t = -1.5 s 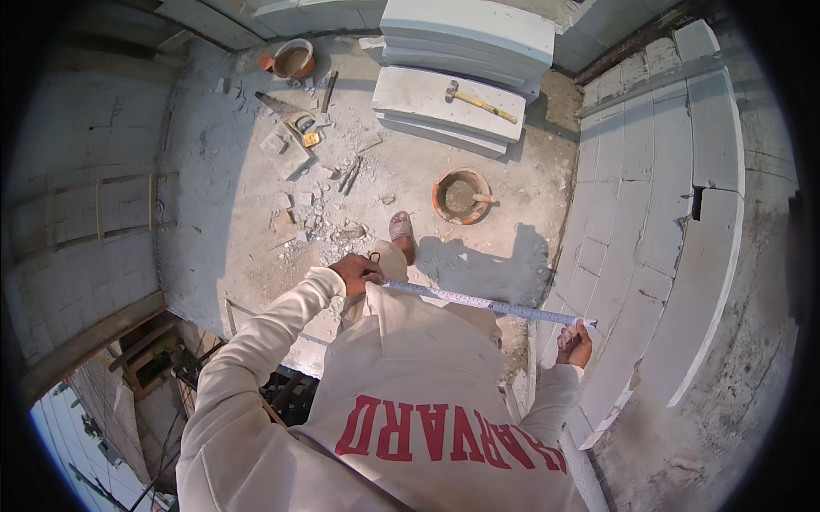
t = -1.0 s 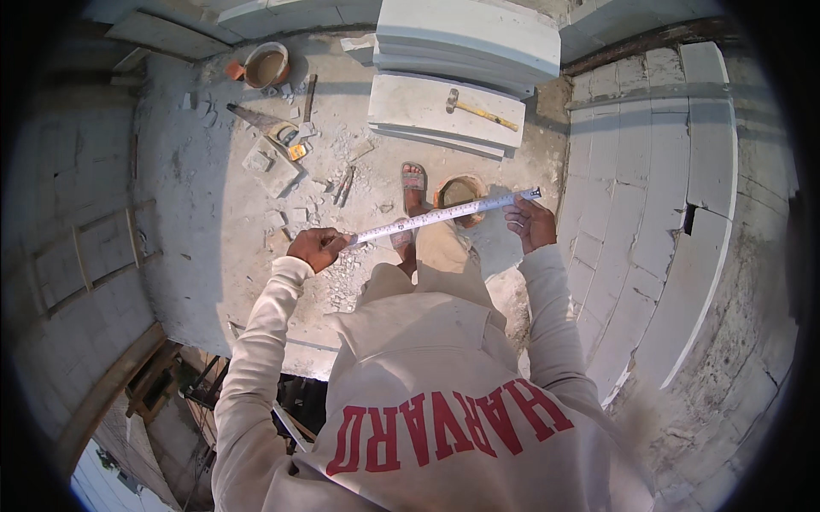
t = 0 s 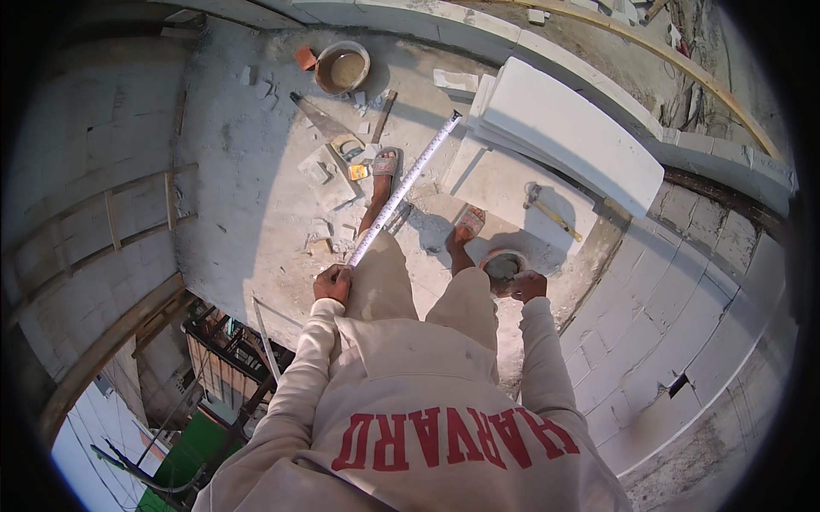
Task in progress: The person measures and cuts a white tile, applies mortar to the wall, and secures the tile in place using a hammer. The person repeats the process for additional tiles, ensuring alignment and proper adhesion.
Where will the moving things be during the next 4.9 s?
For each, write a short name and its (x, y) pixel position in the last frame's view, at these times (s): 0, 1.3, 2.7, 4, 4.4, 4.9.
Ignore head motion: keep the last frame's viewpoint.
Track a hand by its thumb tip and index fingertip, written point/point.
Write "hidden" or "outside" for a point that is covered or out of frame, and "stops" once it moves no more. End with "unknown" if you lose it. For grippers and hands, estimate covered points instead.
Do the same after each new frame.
orange and black tape measure: (341, 274) (323, 195) (488, 64) (467, 57) stops
hand saw with pale handle: (328, 125) (332, 137) (617, 327) (604, 222) (594, 218) (594, 216)
left hand: (347, 269)/(349, 274) (315, 192)/(322, 193) (487, 70)/(484, 70) (478, 56)/(472, 53) stops
right hand: (514, 280)/(516, 275) (355, 166)/(353, 161) (574, 418)/(557, 413) (582, 276)/(571, 278) (578, 265)/(576, 262) (576, 265)/(574, 260)

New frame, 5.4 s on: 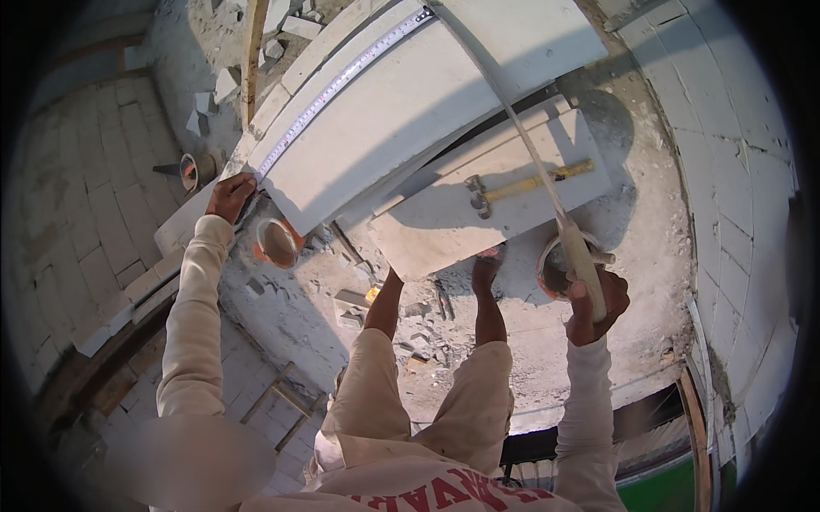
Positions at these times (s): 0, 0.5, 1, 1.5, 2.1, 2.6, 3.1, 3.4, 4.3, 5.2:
orange and black tape measure: (246, 196) (244, 195) (274, 276) (374, 316) (408, 251) (405, 241) stops
hand saw with pale handle: (536, 160) (534, 150) (543, 147) (546, 150) (535, 163) (528, 141) (543, 154) (539, 153) (517, 119) outside
left hand: (251, 183)/(255, 185) (249, 181)/(253, 185) (277, 267)/(285, 269) (378, 316)/(384, 296) (414, 251)/(406, 235) (387, 70)/(376, 56) (400, 6)/(369, 16) (403, 4)/(370, 15) (406, 2)/(376, 13) (396, 2)/(395, 14)
right hand: (578, 278)/(577, 267) (579, 263)/(575, 262) (585, 258)/(575, 253) (586, 265)/(568, 263) (560, 276)/(548, 278) (569, 277)/(559, 272) (597, 297)/(588, 282) (591, 286)/(584, 270) (565, 236)/(566, 215) (489, 59)/(504, 100)

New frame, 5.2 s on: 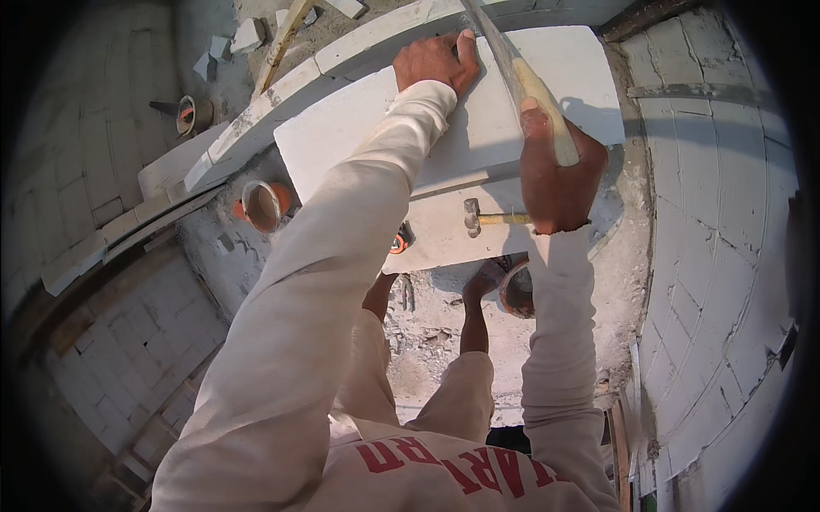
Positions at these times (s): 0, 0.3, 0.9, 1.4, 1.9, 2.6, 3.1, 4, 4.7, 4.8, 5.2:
hand saw with pale handle: (505, 61) (511, 102) (510, 77) (512, 81) (513, 132) (508, 199) (489, 161) (502, 126) (517, 173) (497, 121) (503, 127)
left hand: (462, 39)/(453, 43) (469, 45)/(459, 52) (464, 34)/(453, 44) (461, 34)/(443, 37) (447, 23)/(418, 27) (395, 15)/(378, 12) (405, 12)/(394, 5) (436, 23)/(415, 34) (446, 28)/(422, 32) (443, 26)/(420, 30) (440, 23)/(416, 39)
right hand: (536, 149)/(533, 179) (560, 193)/(550, 208) (551, 160)/(548, 176) (516, 160)/(541, 129) (515, 246)/(540, 202) (524, 274)/(536, 250) (513, 249)/(534, 215) (508, 241)/(531, 193) (524, 270)/(544, 223) (509, 240)/(529, 185) (517, 247)/(533, 201)

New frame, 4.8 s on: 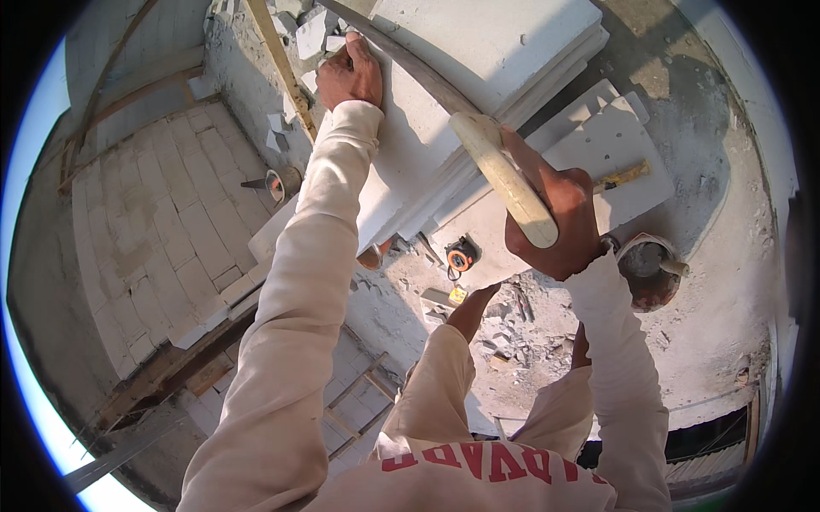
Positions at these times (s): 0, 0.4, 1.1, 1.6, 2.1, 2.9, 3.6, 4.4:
hand saw with pale handle: (441, 95) (443, 98) (525, 162) (472, 115) (524, 173) (624, 261) (535, 212) (535, 212)
hammer with yellow handle: (606, 182) (606, 182) (606, 182) (606, 182) (606, 182) (606, 182) (589, 199) (577, 342)
left hand: (359, 32)/(360, 45) (350, 33)/(359, 56) (353, 36)/(355, 50) (353, 31)/(358, 57) (350, 31)/(350, 47) (355, 31)/(353, 43) (316, 206)/(330, 199) (479, 263)/(470, 255)
right hand: (536, 234)/(529, 152) (549, 241)/(542, 171) (574, 274)/(579, 208) (564, 249)/(558, 186) (574, 294)/(584, 238) (556, 353)/(593, 334) (634, 225)/(637, 192) (634, 366)/(647, 369)

